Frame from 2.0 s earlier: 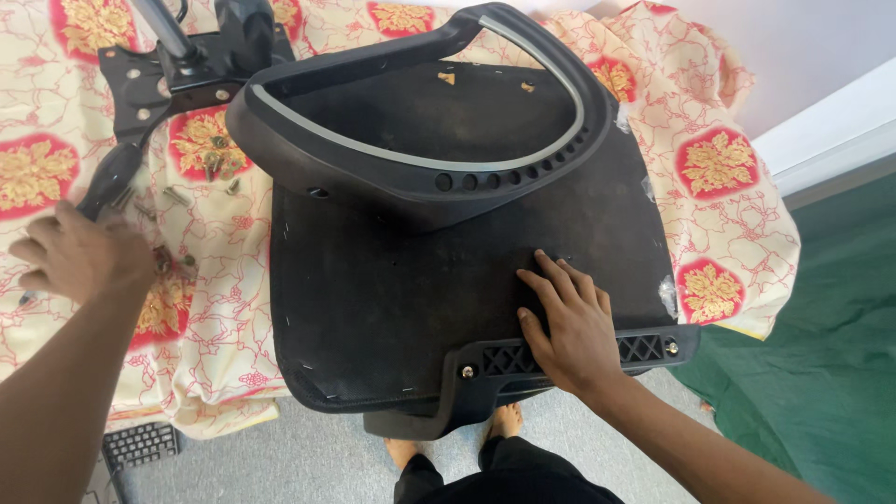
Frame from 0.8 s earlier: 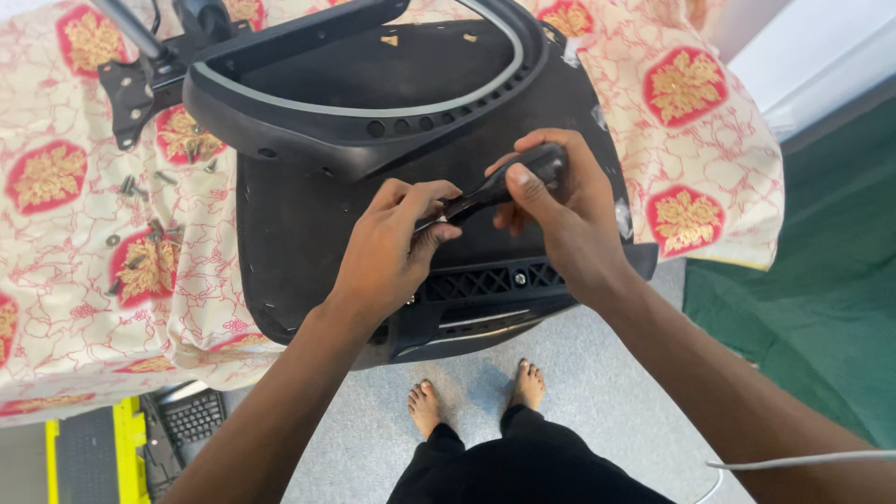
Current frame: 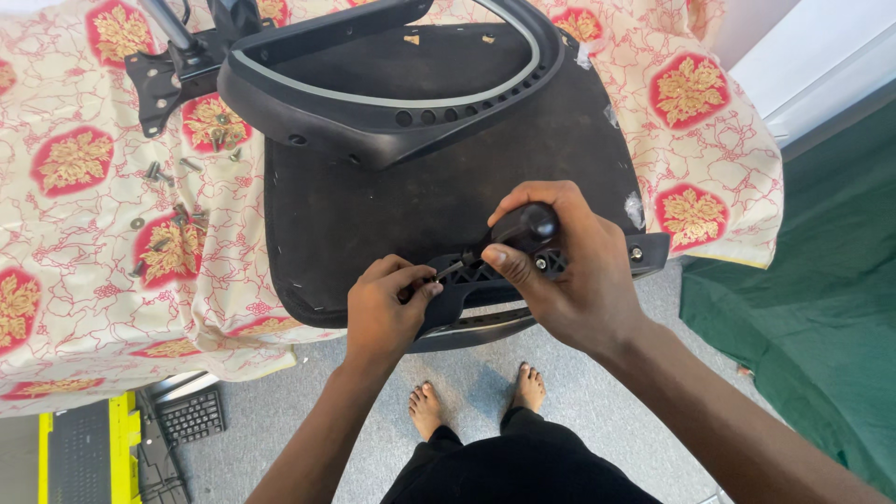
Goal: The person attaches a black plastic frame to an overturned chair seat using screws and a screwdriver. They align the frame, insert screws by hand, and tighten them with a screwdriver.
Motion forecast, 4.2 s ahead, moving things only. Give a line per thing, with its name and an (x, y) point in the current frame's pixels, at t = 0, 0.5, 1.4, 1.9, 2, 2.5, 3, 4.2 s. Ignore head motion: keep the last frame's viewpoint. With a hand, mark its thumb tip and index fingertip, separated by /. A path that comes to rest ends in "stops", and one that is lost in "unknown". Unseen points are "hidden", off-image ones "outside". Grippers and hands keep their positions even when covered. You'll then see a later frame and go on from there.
black-handled screwdriver: (497, 241) (443, 219) (446, 242) (437, 235) (437, 239) (433, 242) (465, 247) (473, 228)
left hand: (439, 286)/(433, 272) (439, 282)/(437, 277) (440, 281)/(437, 280) (439, 278)/(431, 274) (439, 281)/(434, 278) (441, 283)/(437, 287) (455, 286)/(442, 288) (452, 281)/(436, 271)
right hand: (482, 256)/(509, 205) (415, 245)/(420, 194) (438, 279)/(431, 228) (444, 276)/(419, 218) (444, 273)/(421, 224) (437, 292)/(406, 228) (429, 263)/(464, 222) (441, 213)/(519, 211)

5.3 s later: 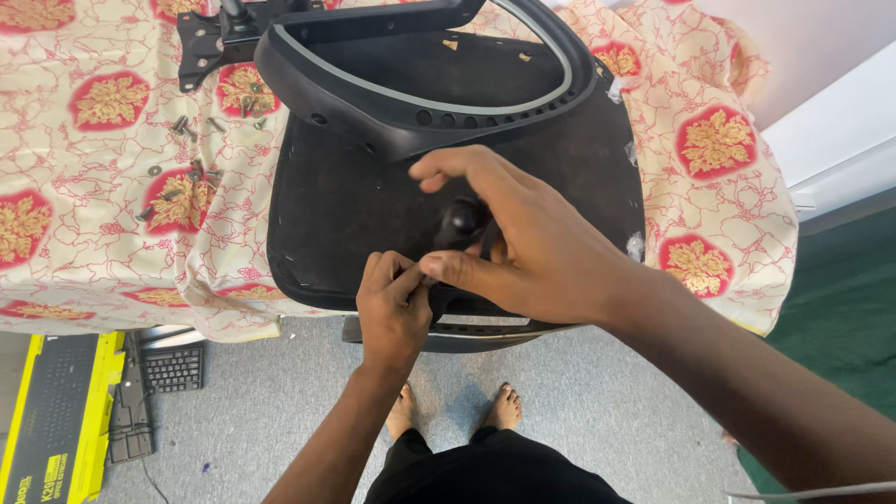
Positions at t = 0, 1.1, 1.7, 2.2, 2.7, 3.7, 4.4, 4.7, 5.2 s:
black-handled screwdriver: (456, 231) (441, 226) (424, 210) (428, 211) (446, 207) (435, 215) (448, 223) (434, 222) (437, 248)
left hand: (432, 271)/(429, 269) (420, 288)/(418, 263) (418, 273)/(419, 250) (425, 268)/(425, 262) (444, 276)/(430, 263) (426, 268)/(426, 259) (447, 276)/(430, 265) (429, 270)/(426, 266) (435, 286)/(424, 256)
right hand: (419, 266)/(425, 189) (408, 223)/(453, 195) (407, 238)/(421, 185) (412, 250)/(393, 190) (411, 222)/(456, 185) (437, 240)/(409, 201) (412, 234)/(481, 213) (445, 247)/(418, 212) (404, 208)/(482, 209)

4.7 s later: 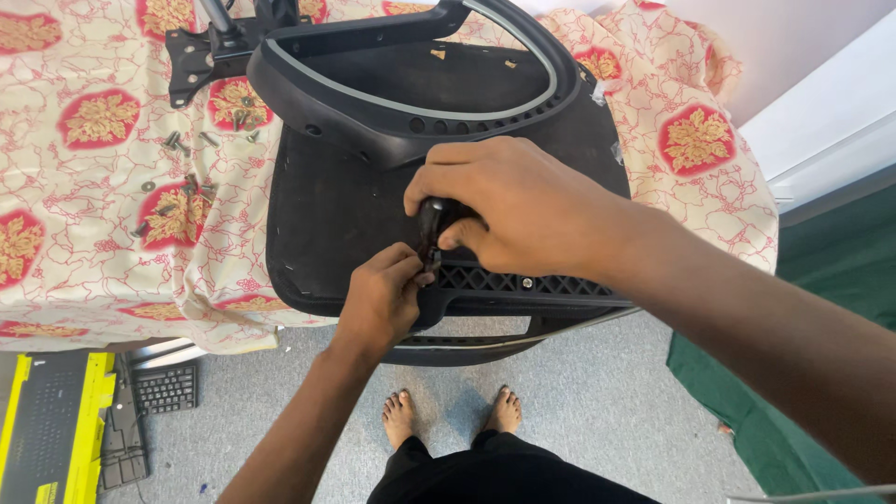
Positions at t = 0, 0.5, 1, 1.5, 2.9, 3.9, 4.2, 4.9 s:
black-handled screwdriver: (431, 227) (434, 252) (429, 229) (437, 235) (444, 234) (607, 233) (635, 244) (624, 244)
left hand: (426, 275)/(423, 271) (433, 290)/(421, 261) (427, 279)/(420, 269) (436, 301)/(422, 274) (436, 300)/(418, 268) (447, 321)/(444, 256) (461, 314)/(448, 256) (550, 281)/(549, 269)
right hand: (444, 249)/(418, 216) (403, 213)/(478, 212) (441, 257)/(418, 216) (405, 247)/(462, 222) (420, 260)/(452, 220) (621, 222)/(656, 229) (651, 239)/(680, 233) (617, 252)/(642, 223)

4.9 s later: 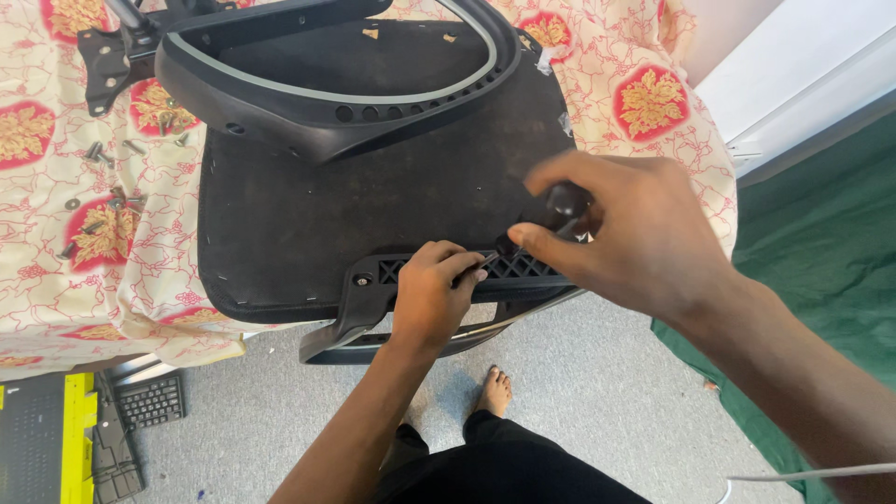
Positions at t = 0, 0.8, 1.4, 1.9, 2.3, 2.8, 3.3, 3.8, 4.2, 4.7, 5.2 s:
black-handled screwdriver: (543, 224) (503, 255) (503, 248) (506, 265) (505, 264) (505, 262) (521, 253) (535, 244) (507, 260) (538, 234) (521, 257)
left hand: (482, 268)/(481, 256) (488, 277)/(482, 265) (480, 274)/(481, 270) (476, 280)/(491, 266) (484, 272)/(485, 273) (485, 278)/(481, 274) (470, 282)/(476, 276) (496, 279)/(477, 274) (479, 280)/(480, 274) (486, 279)/(481, 278) (489, 286)/(476, 280)
right hand: (520, 237)/(546, 203) (514, 271)/(504, 241) (507, 266)/(510, 245) (524, 278)/(532, 261) (489, 262)/(525, 244) (531, 289)/(509, 260) (497, 288)/(501, 234) (514, 258)/(577, 244) (533, 291)/(508, 254) (509, 252)/(547, 218) (522, 285)/(536, 236)

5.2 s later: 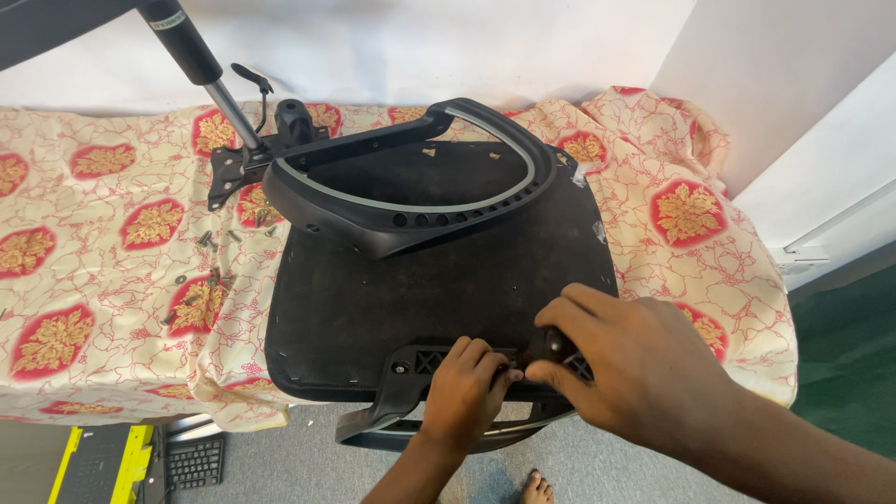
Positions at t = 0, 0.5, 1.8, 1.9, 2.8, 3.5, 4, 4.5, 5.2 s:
black-handled screwdriver: (543, 349) (532, 373) (523, 358) (522, 357) (524, 347) (518, 349) (525, 345) (512, 354) (530, 362)
right hand: (535, 376)/(551, 332) (551, 410)/(517, 358) (514, 376)/(534, 335) (530, 391)/(506, 341) (529, 376)/(538, 337) (539, 372)/(508, 342) (513, 363)/(530, 324) (543, 372)/(502, 349) (511, 374)/(542, 345)

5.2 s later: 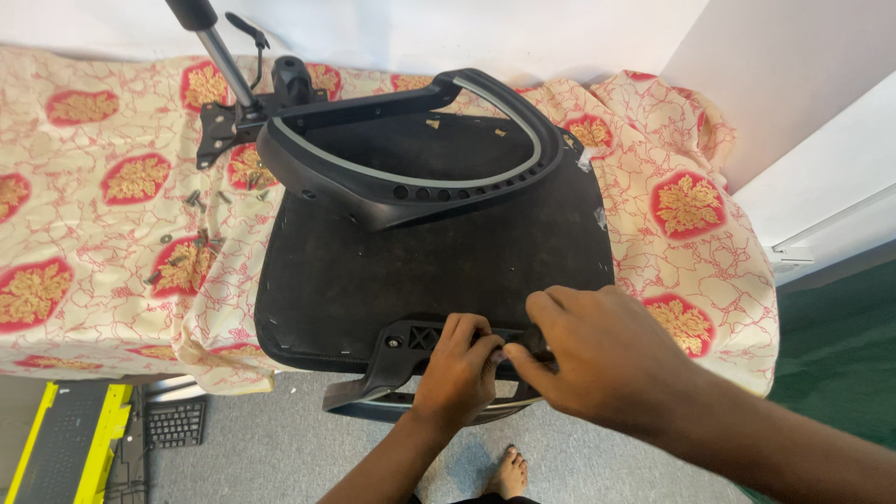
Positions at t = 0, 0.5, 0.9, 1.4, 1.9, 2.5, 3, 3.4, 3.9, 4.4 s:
black-handled screwdriver: (528, 343) (601, 296) (662, 321) (583, 326) (543, 324) (527, 331) (536, 319) (543, 310) (512, 327) (520, 343)
left hand: (504, 352)/(501, 347) (497, 347)/(493, 339) (487, 342)/(487, 346) (502, 357)/(499, 350) (499, 348)/(493, 348) (497, 345)/(500, 341) (489, 353)/(500, 342) (497, 346)/(501, 336) (489, 343)/(498, 339) (498, 348)/(504, 337)
right hand: (510, 353)/(543, 326) (600, 294)/(621, 286) (664, 317)/(688, 317) (584, 345)/(597, 304) (529, 350)/(540, 309) (497, 349)/(520, 308) (525, 380)/(514, 364) (517, 318)/(532, 295) (574, 350)/(512, 341) (542, 363)/(530, 335)

